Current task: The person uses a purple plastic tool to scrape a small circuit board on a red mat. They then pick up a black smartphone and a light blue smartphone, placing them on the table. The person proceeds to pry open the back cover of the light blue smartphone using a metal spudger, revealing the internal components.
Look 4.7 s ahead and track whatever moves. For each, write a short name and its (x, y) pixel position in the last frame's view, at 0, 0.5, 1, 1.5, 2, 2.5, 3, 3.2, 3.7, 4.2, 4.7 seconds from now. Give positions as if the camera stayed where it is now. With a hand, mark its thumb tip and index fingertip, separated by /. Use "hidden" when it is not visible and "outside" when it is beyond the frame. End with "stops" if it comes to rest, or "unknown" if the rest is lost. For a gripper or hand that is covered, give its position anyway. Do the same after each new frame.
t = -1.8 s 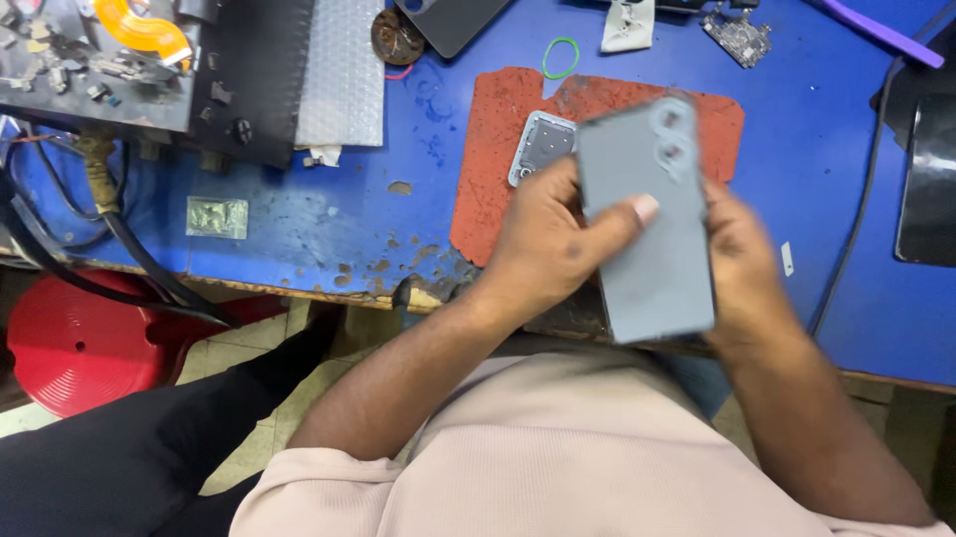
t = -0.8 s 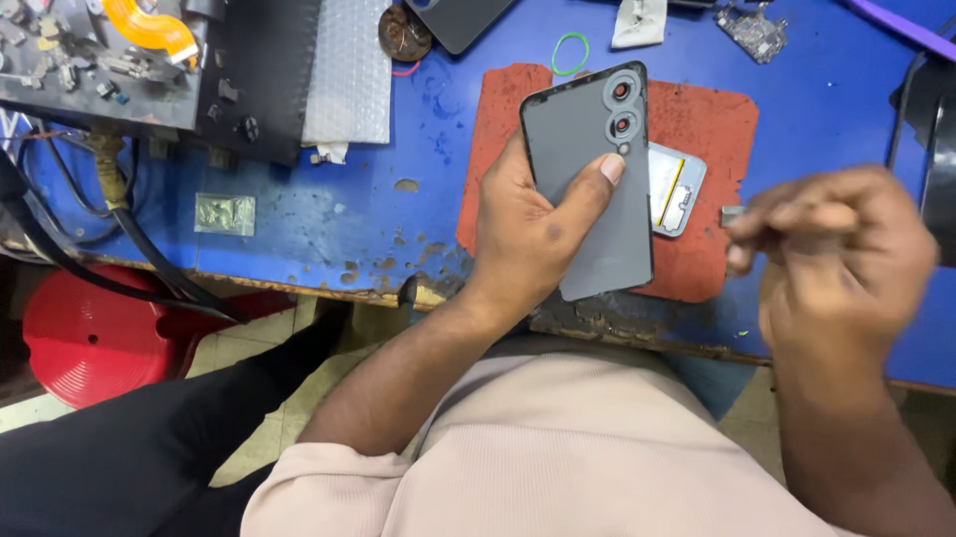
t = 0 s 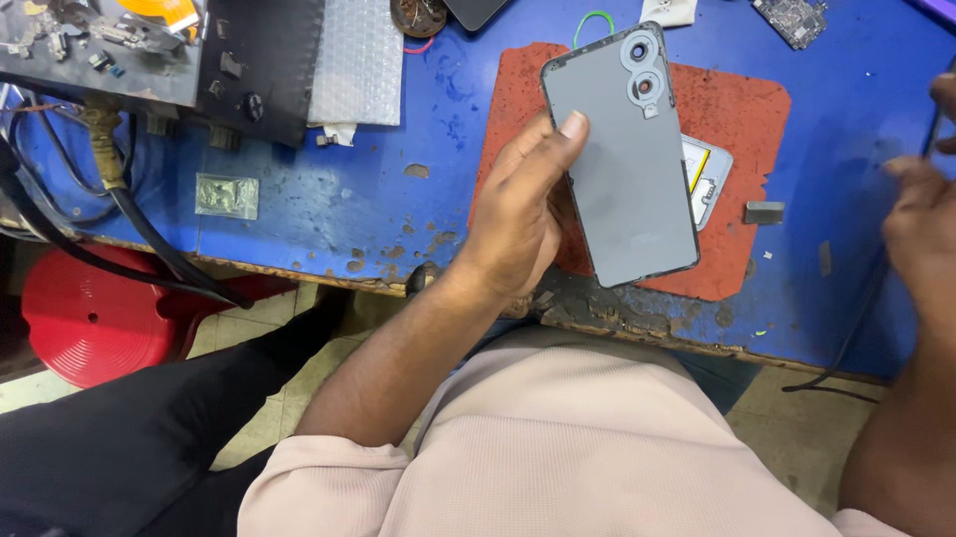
gray-blue phone back cover: (623, 157) (650, 165) (469, 97) (497, 77) (489, 69) stops
opened smartphone with exposed battery: (705, 176) (705, 176) (705, 176) (631, 197) (621, 190) (626, 197) (632, 192) stops
gold precision screwdriver: hidden hidden hidden hidden hidden hidden hidden hidden (876, 96) (783, 137) (775, 138)
left hand: (572, 122)/(619, 122) (609, 177)/(640, 125) (443, 55)/(447, 10) (470, 47)/outside (577, 223)/(576, 130) (577, 232)/(567, 137) (581, 165)/(586, 151) (587, 153)/(593, 138) (580, 158)/(588, 144) (578, 159)/(580, 149) (564, 126)/(565, 113)
right hand: (921, 157)/(920, 139) (710, 245)/(705, 193) (710, 229)/(764, 125) (669, 256)/(679, 122) (851, 33)/(868, 2) (842, 49)/(859, 21) (858, 65)/(881, 42) (855, 72)/(880, 51) (865, 96)/(901, 77) (780, 133)/(833, 100) (770, 134)/(814, 98)

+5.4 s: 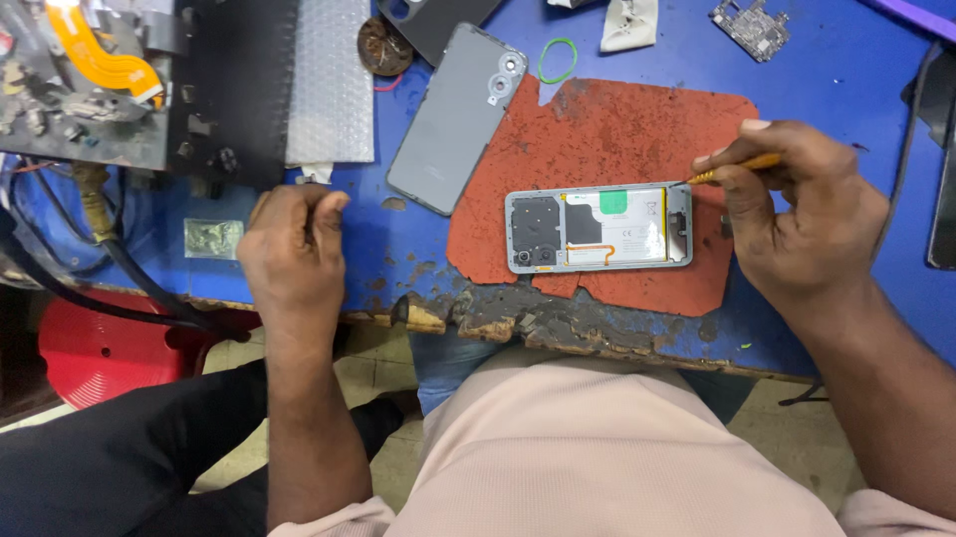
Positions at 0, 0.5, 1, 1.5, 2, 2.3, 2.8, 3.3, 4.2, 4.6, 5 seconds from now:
gold precision screwdriver: (735, 169) (707, 170) (722, 157) (724, 162) (731, 154) (723, 158) (723, 167) (774, 148) (742, 161) (723, 184) (727, 175)
left hand: (342, 188)/(328, 198) (364, 208)/(345, 165) (576, 277)/(569, 165) (550, 272)/(539, 162) (347, 213)/(305, 159) (424, 196)/(410, 145) (668, 128)/(676, 110) (628, 176)/(643, 156) (500, 99)/(477, 114) (509, 65)/(495, 85) (549, 83)/(548, 75)
right hand: (714, 167)/(749, 128) (725, 144)/(694, 140) (736, 149)/(714, 137) (746, 162)/(715, 127) (740, 145)/(716, 126) (747, 139)/(718, 126) (752, 156)/(729, 106) (785, 128)/(810, 71) (734, 148)/(746, 117) (754, 183)/(721, 168) (730, 166)/(721, 156)

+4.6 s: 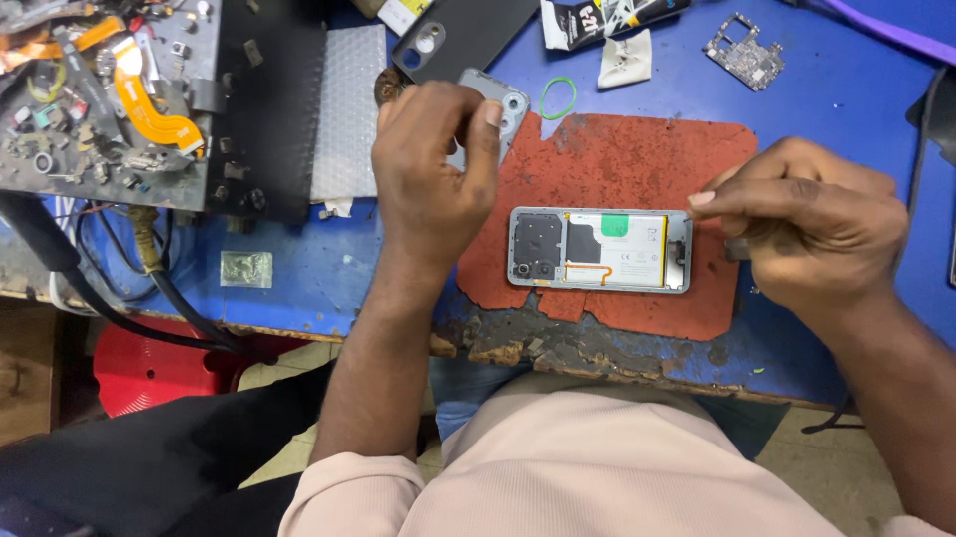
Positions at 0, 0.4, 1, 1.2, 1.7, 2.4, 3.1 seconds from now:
gold precision screwdriver: (714, 209) (718, 200) (716, 203) (721, 193) (723, 201) (742, 201) (716, 210)
left hand: (494, 106)/(481, 124) (532, 120)/(530, 113) (602, 184)/(613, 170) (639, 163)/(650, 153) (639, 200)/(648, 192) (679, 233)/(683, 207) (485, 138)/(461, 131)
right hand: (749, 206)/(707, 194) (723, 190)/(709, 182) (728, 184)/(706, 179) (734, 176)/(710, 169) (742, 183)/(719, 165) (767, 180)/(763, 152) (745, 203)/(711, 174)

